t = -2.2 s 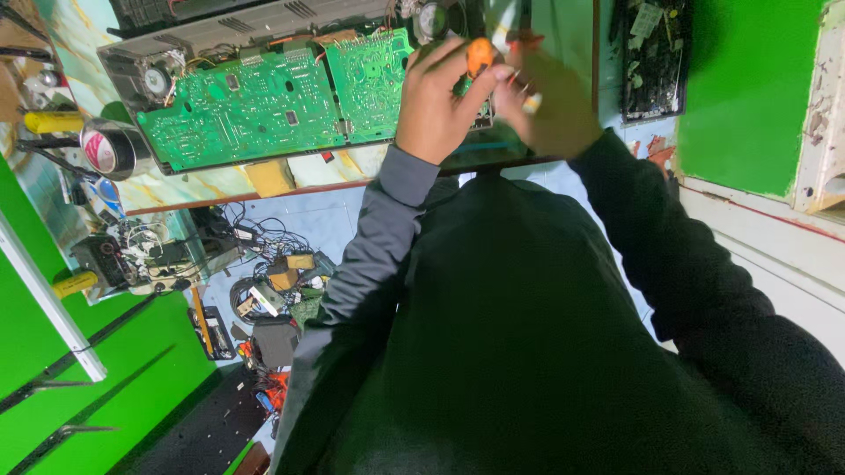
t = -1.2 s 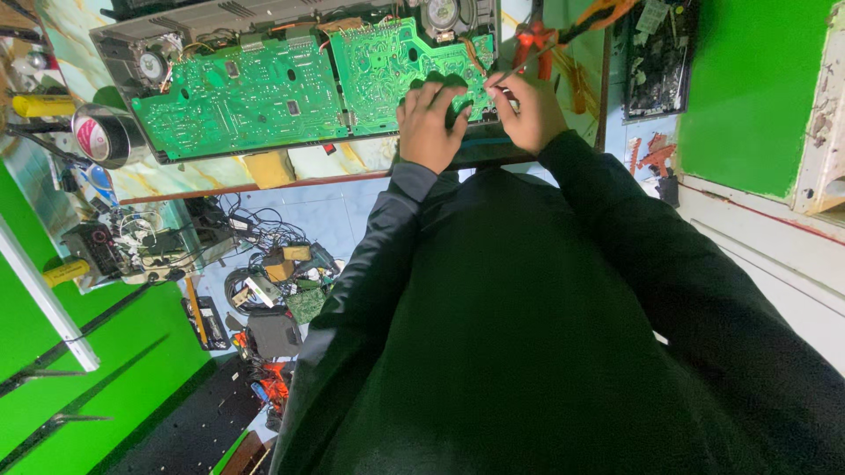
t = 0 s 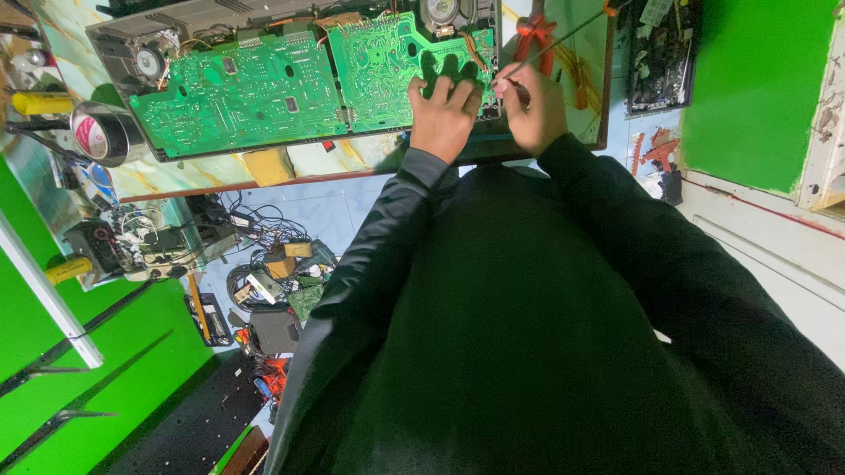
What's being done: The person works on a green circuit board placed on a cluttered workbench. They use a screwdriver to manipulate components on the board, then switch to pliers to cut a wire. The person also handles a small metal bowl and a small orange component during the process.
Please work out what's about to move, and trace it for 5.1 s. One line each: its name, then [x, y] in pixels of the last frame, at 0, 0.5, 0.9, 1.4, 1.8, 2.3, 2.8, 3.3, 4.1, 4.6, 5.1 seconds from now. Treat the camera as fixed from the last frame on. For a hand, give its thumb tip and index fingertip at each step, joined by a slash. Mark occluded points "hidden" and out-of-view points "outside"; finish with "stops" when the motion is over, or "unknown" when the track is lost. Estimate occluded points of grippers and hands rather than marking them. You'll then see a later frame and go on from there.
orange-handled screwdriver: [594, 18] [597, 19] [585, 19] [597, 46] [582, 72] [574, 72] [498, 90] [494, 102] [483, 77] [482, 87] [484, 87]
left hand: [469, 104]/[473, 92] [473, 101]/[474, 92] [473, 101]/[473, 92] [476, 96]/[469, 94] [467, 115]/[450, 74] [463, 119]/[453, 78] [499, 113]/[501, 58] [497, 112]/[492, 77] [498, 100]/[481, 64] [486, 102]/[484, 62] [487, 105]/[486, 51]
right hand: [503, 84]/[501, 77] [501, 84]/[500, 79] [500, 87]/[499, 83] [497, 89]/[498, 83] [493, 93]/[493, 83] [492, 96]/[488, 88] [481, 103]/[479, 78] [481, 120]/[497, 93] [476, 104]/[487, 53] [466, 100]/[481, 61] [486, 100]/[479, 64]

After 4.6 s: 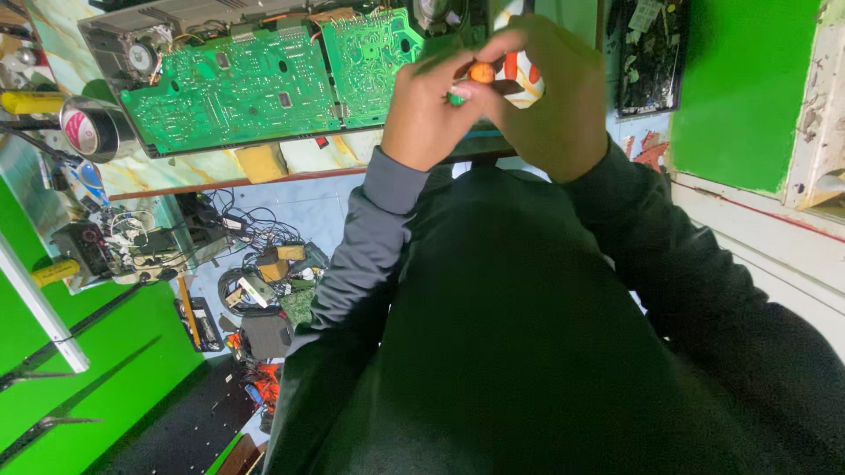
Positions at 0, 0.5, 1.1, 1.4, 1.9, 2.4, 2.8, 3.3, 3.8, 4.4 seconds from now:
orange-handled screwdriver: [481, 73] [482, 72] [468, 73] [462, 73] [478, 69] [466, 62] [470, 71] [485, 62] [474, 63] [508, 60]
left hand: [484, 91]/[481, 51] [484, 93]/[484, 39] [486, 80]/[489, 37] [485, 83]/[469, 45] [483, 84]/[491, 59] [477, 85]/[480, 50] [488, 84]/[488, 65] [484, 83]/[495, 49] [485, 80]/[494, 54] [493, 84]/[490, 72]
right hand: [465, 83]/[479, 42] [484, 83]/[478, 45] [474, 86]/[460, 26] [463, 89]/[493, 61] [467, 85]/[484, 56] [469, 100]/[490, 55] [464, 95]/[480, 60] [471, 92]/[486, 46] [483, 84]/[495, 32] [473, 70]/[491, 53]

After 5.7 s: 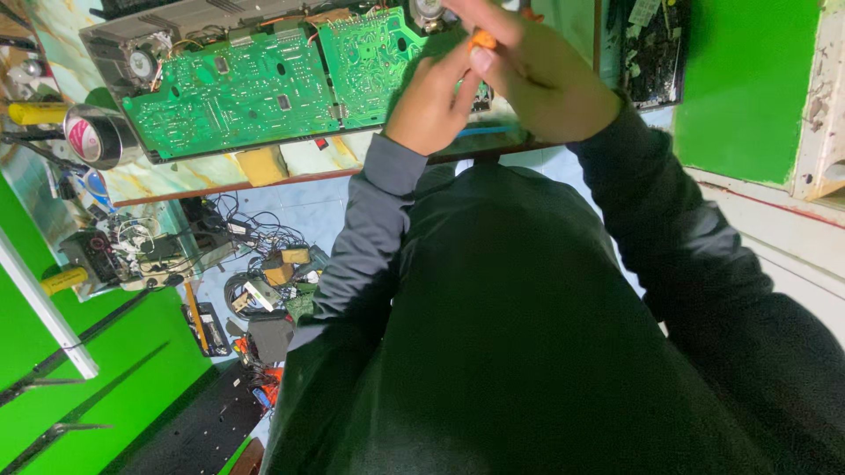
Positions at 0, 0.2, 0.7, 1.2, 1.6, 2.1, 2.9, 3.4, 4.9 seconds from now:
orange-handled screwdriver: [483, 42] [473, 32] [447, 27] [425, 22] [410, 19] [451, 36] [457, 37] [412, 37] [511, 53]
left hand: [483, 70]/[489, 43] [479, 59]/[489, 40] [490, 27]/[492, 0] [489, 25]/[487, 13] [427, 57]/[420, 48] [448, 91]/[441, 85] [455, 88]/[455, 93] [398, 68]/[448, 78] [428, 79]/[443, 103]
right hand: [482, 49]/outside [522, 29]/[508, 24] [480, 65]/[476, 56] [482, 64]/[484, 59] [474, 98]/[477, 89] [477, 92]/[479, 88] [485, 84]/[491, 82] [466, 120]/[465, 112] [500, 82]/[502, 77]

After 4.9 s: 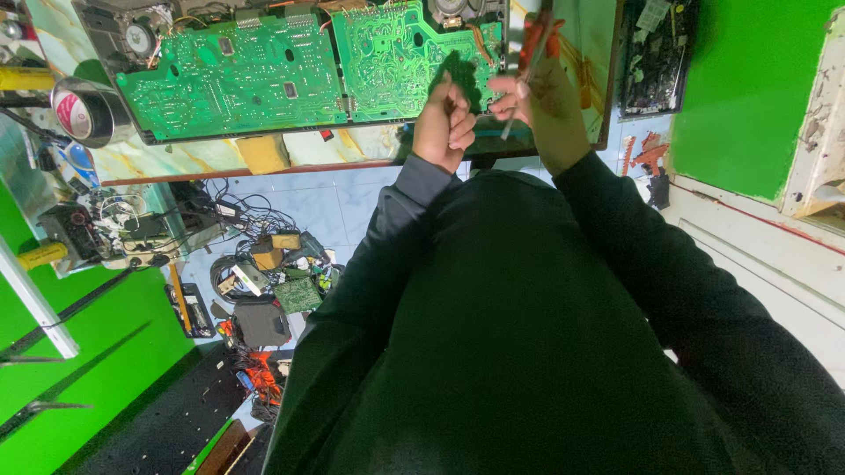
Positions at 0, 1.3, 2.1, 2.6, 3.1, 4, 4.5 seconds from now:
left hand: [444, 75]/[458, 102] [464, 119]/[469, 109] [170, 240]/[186, 232] [126, 244]/[141, 239] [245, 201]/[264, 202] [49, 200]/[74, 208] outside
right hand: [521, 85]/[522, 79] [492, 104]/[487, 113] [188, 237]/[188, 228] [150, 235]/[149, 223] [286, 209]/[294, 201] [78, 152]/[77, 144] [39, 153]/[26, 130]

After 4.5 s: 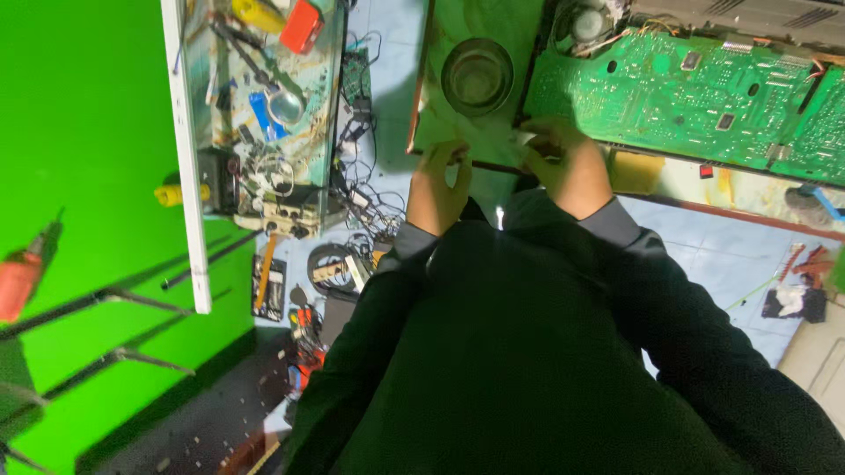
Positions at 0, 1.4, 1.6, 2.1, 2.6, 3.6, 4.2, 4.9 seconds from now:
red and white tape roll: [475, 77] outside [473, 7] outside stops
small metal bowl: [478, 79] [478, 79] [478, 79] [480, 109] [483, 64] [475, 62] [474, 58] [464, 42]
clear round plastic container: hidden hidden hidden hidden [486, 63] [478, 53] [474, 25] [481, 73]
left hand: [467, 164]/[463, 145] [466, 27]/[454, 24] [470, 36]/[459, 32] [460, 93]/[450, 80] [460, 64]/[462, 47] [477, 95]/[482, 93] [457, 40]/[467, 31] [469, 116]/[479, 90]
right hand: [525, 153]/[526, 127] [498, 55]/[508, 36] [495, 67]/[506, 59] [508, 144]/[519, 144] [506, 88]/[519, 77] [502, 83]/[515, 80] [502, 80]/[507, 80] [503, 105]/[502, 90]

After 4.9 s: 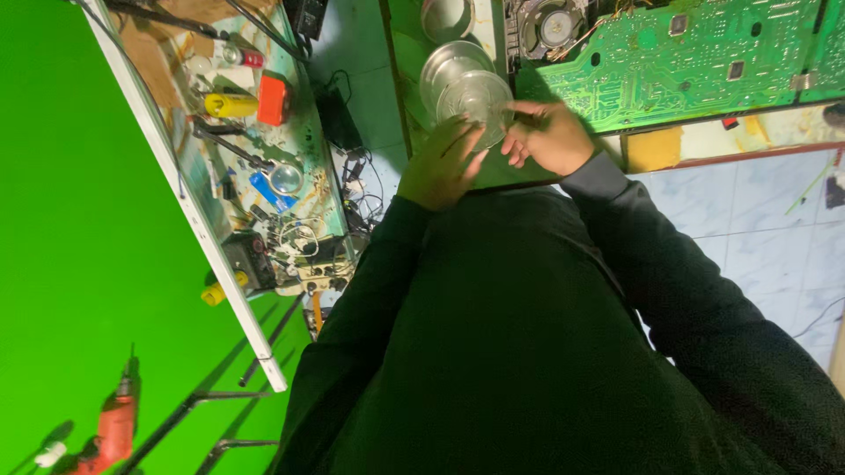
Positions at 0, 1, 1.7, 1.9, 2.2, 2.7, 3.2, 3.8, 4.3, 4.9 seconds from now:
clear round plastic container: [475, 108] [478, 148] [468, 156] [469, 157] [457, 159] stops
left hand: [478, 155]/[481, 128] [457, 158]/[457, 140] [441, 165]/[433, 151] [435, 162]/[429, 166] [440, 170]/[438, 179] [488, 248]/[496, 214] outside outside outside outside
right hand: [508, 128]/[500, 108] [504, 165]/[508, 158] [492, 170]/[489, 156] [490, 166]/[500, 174] [497, 176]/[503, 182] [537, 265]/[548, 230] outside outside outside outside

